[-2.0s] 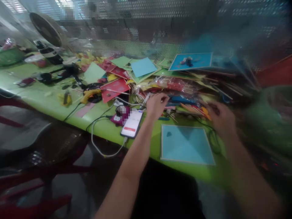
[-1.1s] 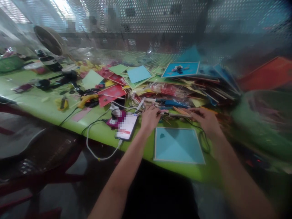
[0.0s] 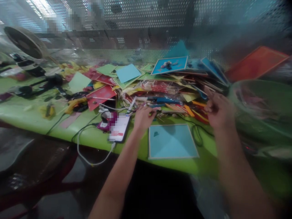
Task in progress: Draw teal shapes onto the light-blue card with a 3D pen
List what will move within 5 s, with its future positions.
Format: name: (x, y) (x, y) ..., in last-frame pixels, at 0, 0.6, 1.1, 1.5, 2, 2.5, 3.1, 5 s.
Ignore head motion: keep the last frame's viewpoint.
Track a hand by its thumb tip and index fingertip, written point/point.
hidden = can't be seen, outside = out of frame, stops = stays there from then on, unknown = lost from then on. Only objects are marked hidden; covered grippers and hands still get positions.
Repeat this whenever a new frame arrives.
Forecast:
teal pen: (151, 120) (151, 120) (151, 120) (151, 120) (151, 120) (150, 120) (149, 120) (184, 119)
pink pencil: hidden hidden hidden hidden (167, 109) (165, 107) (161, 108) (161, 108)
left hand: (154, 112)/(155, 113) (161, 117)/(164, 116) (150, 107)/(153, 107) (143, 104)/(145, 103) (147, 110)/(149, 109) (154, 113)/(156, 113) (142, 123)/(148, 118) (144, 131)/(145, 135)
right hand: (213, 95)/(211, 95) (209, 97)/(208, 98) (238, 94)/(238, 92) unknown

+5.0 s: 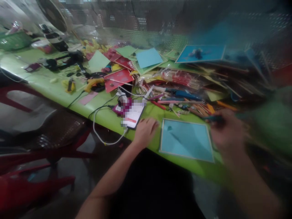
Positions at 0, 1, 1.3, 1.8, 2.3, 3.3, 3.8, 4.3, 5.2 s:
teal pen: (213, 118) (182, 124) (181, 124) (181, 125) (181, 126) (181, 128) (183, 124) stops
left hand: (159, 121)/(158, 126) (164, 141)/(163, 140) stops
right hand: (219, 108)/(216, 115) (180, 122)/(184, 126) (178, 122)/(183, 126) (179, 123)/(183, 127) (179, 125)/(183, 128) (179, 127)/(183, 130) (181, 123)/(185, 126) stops

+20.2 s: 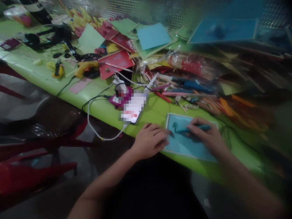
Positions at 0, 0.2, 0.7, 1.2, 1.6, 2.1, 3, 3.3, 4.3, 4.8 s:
teal pen: (193, 130) (193, 130) (193, 129) (194, 128) (211, 120) (221, 114) (224, 117) (234, 115) (210, 129) (208, 129)
pink pencil: (188, 95) (188, 95) (188, 95) (188, 95) (188, 95) (188, 95) (195, 94) (197, 94) (179, 94) (179, 94)
left hand: (169, 141)/(165, 139) (169, 141)/(166, 139) (169, 141)/(165, 139) (169, 141)/(166, 139) (168, 138)/(165, 138) (166, 143)/(165, 143) (202, 100)/(203, 99) (177, 98)/(182, 99) (174, 112)/(174, 112) (173, 112)/(174, 112)
right hand: (186, 126)/(190, 130) (186, 126)/(190, 130) (186, 125)/(190, 129) (187, 124)/(192, 128) (209, 114)/(209, 118) (221, 108)/(214, 109) (216, 112)/(216, 115) (229, 111)/(228, 112) (201, 125)/(205, 127) (198, 124)/(204, 127)

